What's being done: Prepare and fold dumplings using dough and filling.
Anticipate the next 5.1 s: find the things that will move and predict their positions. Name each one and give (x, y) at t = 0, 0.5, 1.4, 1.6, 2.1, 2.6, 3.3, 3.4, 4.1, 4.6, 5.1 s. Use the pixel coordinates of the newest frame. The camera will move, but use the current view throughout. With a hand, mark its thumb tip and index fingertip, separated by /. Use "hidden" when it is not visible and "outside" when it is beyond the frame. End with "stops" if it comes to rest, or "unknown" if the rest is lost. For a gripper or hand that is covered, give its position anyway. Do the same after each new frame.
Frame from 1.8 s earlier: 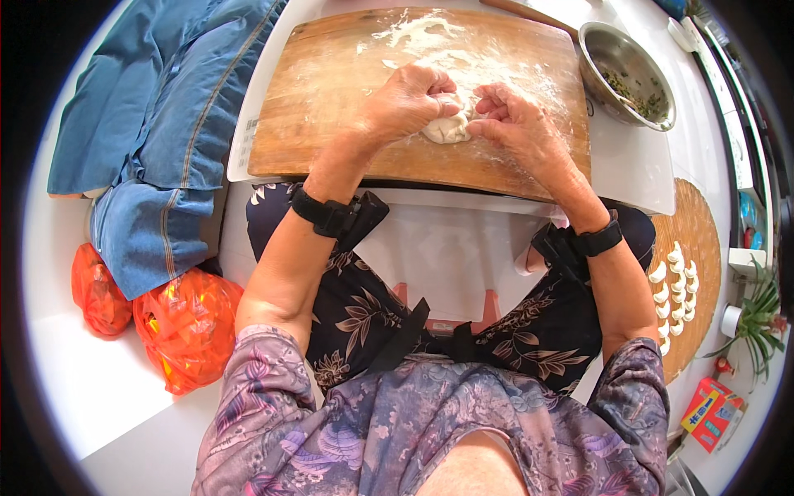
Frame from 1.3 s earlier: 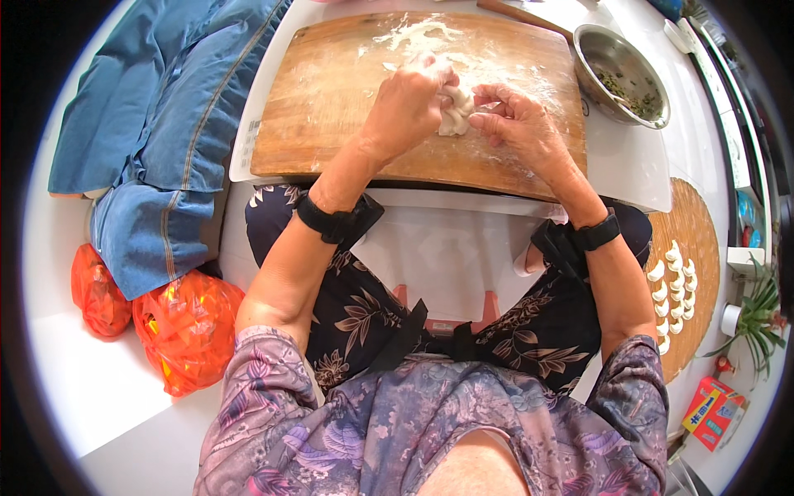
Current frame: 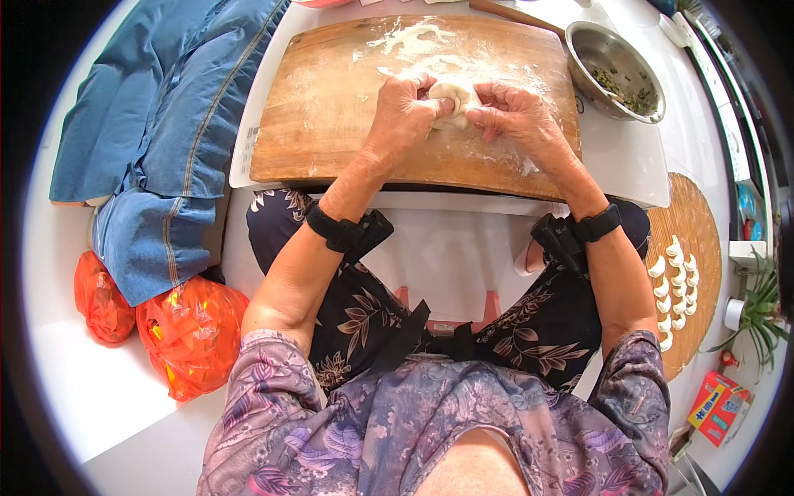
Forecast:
lump of white dough: (453, 102) (472, 91) (493, 104) (513, 80) (534, 58) (539, 64) (523, 72) (520, 74) (483, 113) (475, 121) (469, 117)
left hand: (454, 104)/(448, 92) (465, 95)/(462, 76) (465, 94)/(454, 81) (465, 128)/(452, 107) (541, 180)/(529, 119) (502, 145)/(477, 90) (465, 140)/(441, 96) (470, 149)/(450, 104) (480, 100)/(474, 92) (481, 77)/(488, 95) (468, 81)/(449, 63)
right hand: (470, 113)/(468, 99) (487, 95)/(486, 79) (504, 102)/(504, 86) (532, 81)/(522, 70) (560, 66)/(547, 58) (563, 69)/(547, 56) (537, 75)/(520, 62) (530, 77)/(517, 61) (482, 119)/(478, 95) (480, 111)/(477, 99) (485, 105)/(486, 103)

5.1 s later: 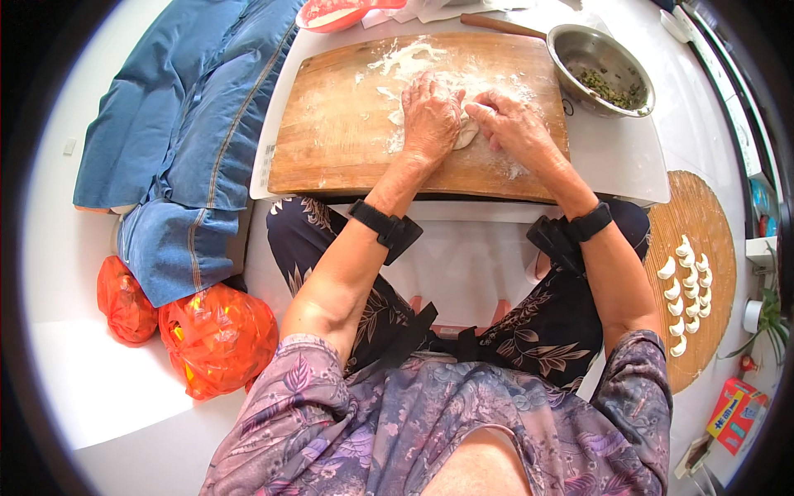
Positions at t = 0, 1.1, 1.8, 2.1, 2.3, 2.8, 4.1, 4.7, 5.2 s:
left hand: (460, 94)/(442, 78) (453, 91)/(450, 80) (463, 94)/(463, 93) (459, 101)/(448, 91) (454, 87)/(444, 80) (457, 97)/(443, 82) (459, 91)/(452, 83) (450, 95)/(446, 92) (454, 90)/(459, 96)
right hand: (473, 115)/(476, 114) (469, 122)/(469, 112) (468, 119)/(469, 110) (467, 121)/(474, 105) (463, 120)/(467, 106) (472, 127)/(478, 111) (472, 124)/(475, 106) (467, 122)/(466, 104) (461, 121)/(461, 105)

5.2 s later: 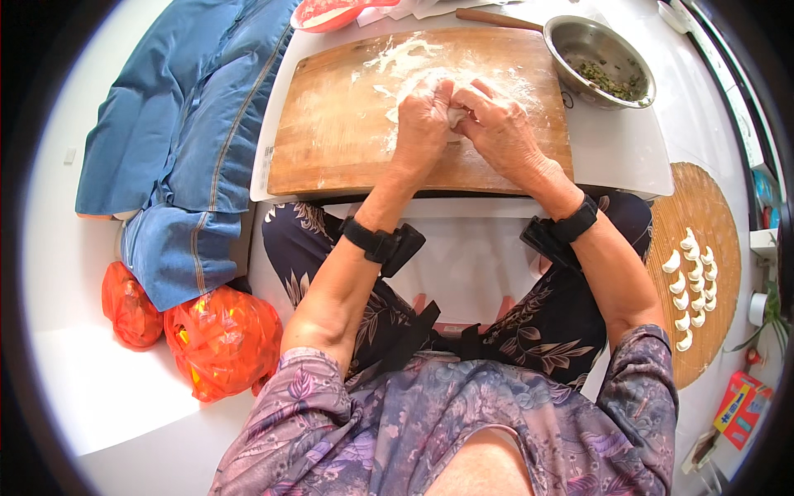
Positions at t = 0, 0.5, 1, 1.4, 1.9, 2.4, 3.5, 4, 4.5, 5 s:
left hand: (450, 86)/(456, 93) (444, 82)/(445, 85) (439, 83)/(430, 76) (447, 99)/(441, 95) (442, 85)/(444, 93) (438, 83)/(437, 90) (440, 83)/(438, 87) (449, 88)/(441, 85) (450, 89)/(441, 92) (473, 120)/(460, 103)
right hand: (458, 118)/(457, 101) (455, 122)/(456, 104) (453, 123)/(455, 102) (455, 124)/(453, 103) (456, 124)/(456, 108) (456, 123)/(457, 107) (457, 129)/(463, 111) (458, 130)/(461, 109) (465, 121)/(466, 102) (491, 105)/(495, 88)

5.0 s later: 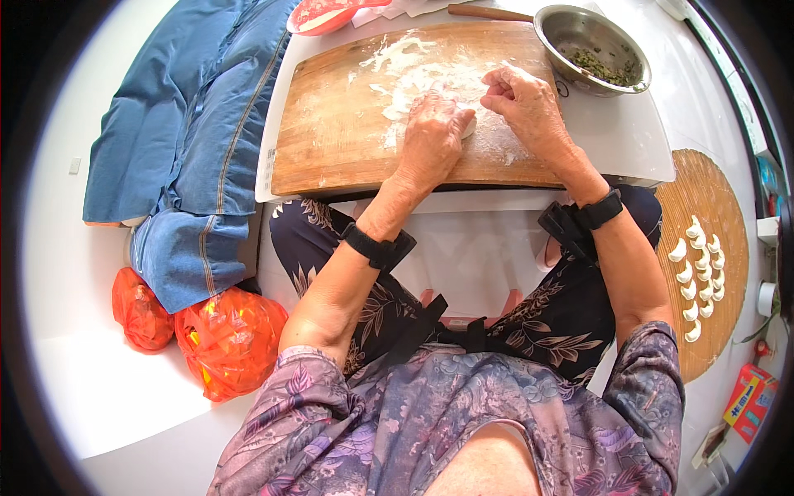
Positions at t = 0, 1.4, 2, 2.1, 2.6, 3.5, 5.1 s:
lump of white dough: (459, 124) (439, 118) (426, 97) (423, 98) (436, 98) (455, 118) (433, 111)
left hand: (467, 113)/(455, 97) (456, 119)/(459, 97) (400, 73)/(421, 74) (401, 73)/(423, 75) (437, 84)/(442, 76) (448, 112)/(454, 93) (420, 91)/(419, 67)
right hand: (484, 98)/(489, 81) (484, 100)/(487, 86) (464, 69)/(447, 81) (461, 63)/(441, 78) (456, 57)/(426, 68) (473, 76)/(448, 81) (457, 64)/(418, 81)

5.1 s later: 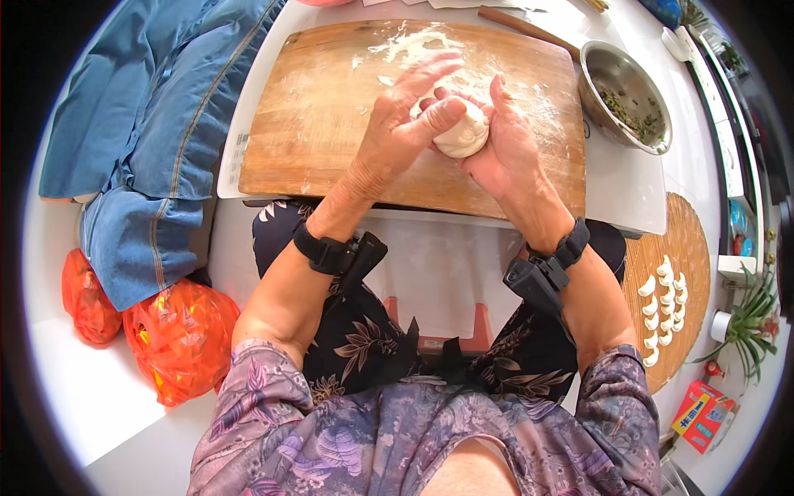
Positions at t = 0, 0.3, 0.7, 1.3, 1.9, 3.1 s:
lump of white dough: (460, 128) (468, 139) (445, 121) (475, 131) (461, 114) (466, 114)
left hand: (460, 105)/(460, 74) (478, 131)/(485, 118) (434, 80)/(449, 80) (489, 130)/(492, 111) (458, 92)/(454, 82) (465, 107)/(474, 78)
right hand: (497, 81)/(446, 87) (505, 85)/(452, 87) (482, 90)/(438, 83) (518, 82)/(460, 85) (492, 83)/(456, 81) (504, 75)/(452, 73)

